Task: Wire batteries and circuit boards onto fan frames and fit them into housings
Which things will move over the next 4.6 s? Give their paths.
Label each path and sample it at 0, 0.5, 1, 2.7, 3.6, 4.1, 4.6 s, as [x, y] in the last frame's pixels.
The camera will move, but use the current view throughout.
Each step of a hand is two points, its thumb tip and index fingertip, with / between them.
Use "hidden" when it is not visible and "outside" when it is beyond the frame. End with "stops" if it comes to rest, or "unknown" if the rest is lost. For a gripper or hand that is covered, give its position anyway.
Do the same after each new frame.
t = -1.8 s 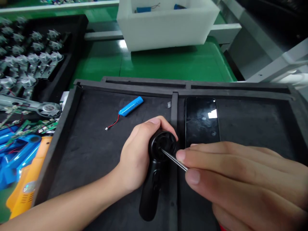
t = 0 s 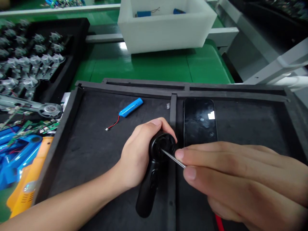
metal tweezers: [181, 164] [181, 164] [182, 165] [183, 166] [178, 163] [176, 161] [174, 160]
left hand: [161, 119]/[175, 144] [161, 119]/[175, 144] [160, 119]/[176, 144] [160, 119]/[176, 144] [160, 119]/[175, 143] [156, 117]/[171, 141] [155, 115]/[171, 139]
right hand: [209, 183]/[187, 174] [211, 183]/[191, 170] [210, 188]/[187, 180] [214, 174]/[190, 176] [207, 184]/[182, 186] unknown

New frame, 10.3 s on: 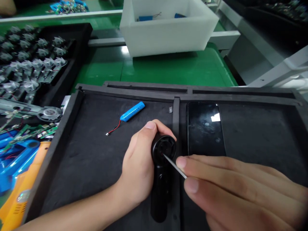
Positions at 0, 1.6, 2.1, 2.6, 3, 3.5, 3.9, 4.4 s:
black fan housing with grey inner frame: [162, 175] [163, 174] [166, 164] [146, 168] [135, 170] [127, 187] stops
metal tweezers: [182, 173] hidden hidden [275, 158] [286, 166] stops
left hand: [155, 122]/[173, 143] [155, 124]/[174, 144] [155, 122]/[172, 141] [173, 225]/[157, 190] outside outside/[25, 142] outside unknown

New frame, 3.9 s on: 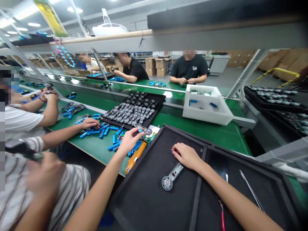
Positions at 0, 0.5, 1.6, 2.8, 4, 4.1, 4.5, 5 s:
blue battery with red lead: [140, 131] [143, 129] [163, 143] [148, 150] [185, 191] [180, 212] [180, 205] [188, 201]
small green circuit board: hidden hidden hidden [161, 159] [170, 191] [173, 193] [175, 205] [175, 200]
grey fan frame with wired board and battery: hidden hidden hidden [147, 201] [138, 172] stops
left hand: [144, 132]/[144, 130] [147, 130]/[146, 127] [163, 143]/[163, 138] [137, 191]/[148, 192] [166, 189]/[167, 187] [168, 190]/[169, 187] [175, 212]/[178, 196] [177, 203]/[181, 200]
right hand: [174, 152]/[174, 152] [174, 151]/[174, 152] [164, 154]/[162, 150] [157, 154]/[157, 158] [184, 206]/[179, 196] [179, 216]/[176, 216] [183, 202]/[184, 211] [179, 201]/[180, 206]

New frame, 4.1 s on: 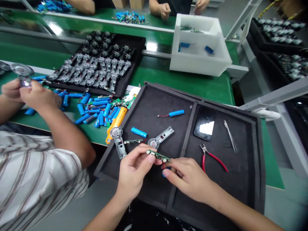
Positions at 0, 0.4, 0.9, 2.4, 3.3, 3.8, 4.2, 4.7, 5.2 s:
red-handled cutters: [210, 157] [210, 157] [210, 157] [210, 157] [216, 192] [208, 190] [203, 186] [202, 182] [201, 178]
blue battery with red lead: [166, 173] [166, 170] [176, 165] [186, 168] [190, 164] stops
small green circuit board: [158, 156] [161, 165] [161, 162] [168, 165] [190, 165] [189, 166] [187, 168] [186, 166] [183, 161]
left hand: [152, 157]/[153, 154] [162, 171]/[164, 158] [163, 164]/[167, 160] [169, 164]/[170, 163] [188, 170]/[194, 166] [185, 170]/[194, 167] [184, 172]/[193, 167] [183, 171]/[192, 165] [180, 165]/[188, 161]
right hand: [165, 173]/[163, 173] [169, 162]/[170, 169] [166, 161]/[166, 165] [182, 162]/[179, 163] [214, 213]/[201, 197] [206, 211]/[195, 188] [206, 200]/[199, 202] [205, 195]/[200, 202] [204, 187]/[200, 200]

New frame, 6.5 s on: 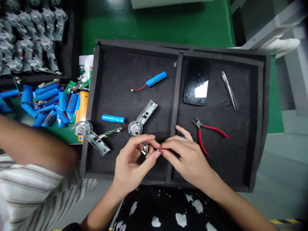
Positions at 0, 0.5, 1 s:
blue battery with red lead: [183, 137] [176, 147] [178, 144]
small green circuit board: [145, 149] [142, 147] [155, 142]
left hand: [157, 155]/[154, 138] [155, 151]/[152, 135] [155, 147]/[162, 140]
right hand: [163, 151]/[162, 153] [162, 150]/[161, 150] [167, 145]/[166, 146]

